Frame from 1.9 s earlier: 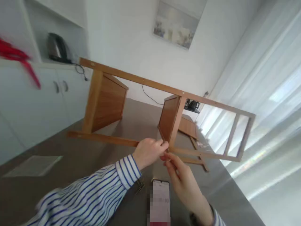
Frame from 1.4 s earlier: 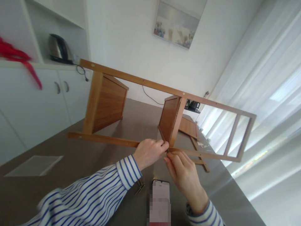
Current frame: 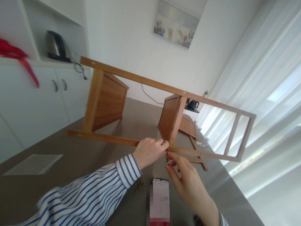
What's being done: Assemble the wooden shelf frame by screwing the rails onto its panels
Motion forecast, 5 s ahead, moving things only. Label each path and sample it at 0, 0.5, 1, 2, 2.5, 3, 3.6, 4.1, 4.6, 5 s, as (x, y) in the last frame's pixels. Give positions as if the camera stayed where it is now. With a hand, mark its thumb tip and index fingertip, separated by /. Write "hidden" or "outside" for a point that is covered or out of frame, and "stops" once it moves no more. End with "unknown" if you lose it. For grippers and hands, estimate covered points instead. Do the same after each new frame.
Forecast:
silver hex key: (169, 162) (170, 160) (171, 158) (167, 156) stops
right hand: (170, 167)/(168, 157) (174, 158)/(172, 165) (176, 161)/(175, 154) (174, 153)/(173, 146) (175, 153)/(174, 146) (175, 154)/(174, 146) (173, 164)/(169, 159) (170, 160)/(166, 160) (164, 164)/(165, 165) (171, 156)/(171, 151)

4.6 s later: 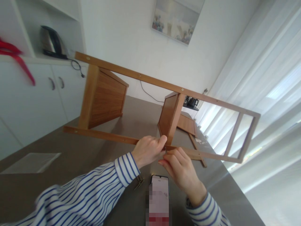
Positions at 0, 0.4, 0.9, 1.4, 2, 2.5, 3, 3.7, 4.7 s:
right hand: (163, 162)/(163, 162) (169, 153)/(169, 148) (172, 156)/(170, 155) (170, 162)/(166, 156) (168, 157)/(164, 153) (167, 162)/(162, 156) (170, 157)/(167, 152) (171, 164)/(164, 157) (167, 161)/(164, 162)

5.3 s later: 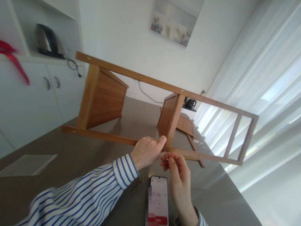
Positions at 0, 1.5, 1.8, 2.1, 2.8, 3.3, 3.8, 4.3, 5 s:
silver hex key: (166, 156) (163, 161) (165, 159) (166, 157) (168, 156) (165, 154) (166, 155) (166, 156) (176, 166)
right hand: (173, 159)/(168, 157) (166, 165)/(165, 158) (169, 159)/(169, 165) (171, 158)/(168, 160) (174, 162)/(169, 157) (167, 159)/(166, 170) (168, 158)/(161, 169) (168, 160)/(161, 170) (176, 171)/(177, 179)

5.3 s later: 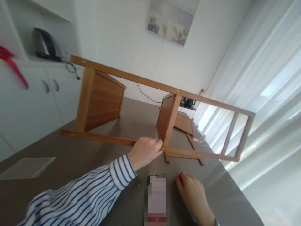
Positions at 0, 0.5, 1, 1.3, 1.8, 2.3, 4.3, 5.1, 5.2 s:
wooden shelf frame with two attached panels: (172, 121) (171, 123) (167, 127) (167, 127) (167, 126) (166, 128) (144, 130) stops
left hand: (161, 152)/(157, 149) (158, 153)/(156, 149) (160, 140)/(156, 140) (160, 140)/(156, 143) (159, 139)/(154, 147) (154, 146)/(147, 152) unknown
right hand: (180, 178)/(180, 183) (178, 155)/(180, 146) (173, 158)/(174, 152) (173, 159)/(173, 152) (172, 159)/(172, 152) (171, 159)/(171, 152) (156, 156)/(154, 153) (181, 170)/(177, 169) (181, 171)/(177, 170)

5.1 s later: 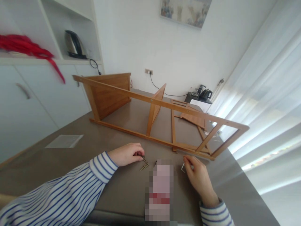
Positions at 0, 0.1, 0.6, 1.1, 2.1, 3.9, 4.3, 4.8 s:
small wooden shelf panel: (193, 116) (193, 116) (193, 116) (193, 116) (193, 116) hidden (213, 117) (212, 115)
left hand: (144, 159)/(143, 158) (145, 158)/(142, 158) (147, 159)/(146, 155) (146, 150)/(146, 149) (151, 162)/(153, 160) (173, 127)/(169, 123) (188, 141)/(187, 138) (197, 142)/(198, 139)
right hand: (187, 160)/(183, 159) (187, 161)/(184, 160) (179, 154)/(177, 154) (178, 155)/(177, 158) (175, 159)/(171, 159) unknown

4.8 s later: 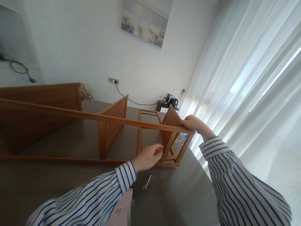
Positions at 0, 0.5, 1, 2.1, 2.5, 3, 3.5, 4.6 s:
small wooden shelf panel: (171, 125) (168, 126) (169, 128) (170, 128) (170, 129) (170, 129) (171, 130) (176, 131)
left hand: (162, 153)/(164, 149) (166, 146)/(166, 136) (166, 149)/(168, 139) (166, 151)/(169, 146) (167, 153)/(170, 148) (166, 154)/(169, 150) (168, 158)/(170, 152) (169, 157)/(172, 151)
right hand: (181, 124)/(184, 127) (174, 125)/(178, 132) (174, 124)/(179, 129) (180, 136)/(179, 131) (180, 137)/(176, 127) (179, 138)/(174, 132) (177, 134)/(179, 140) (180, 136)/(178, 137)

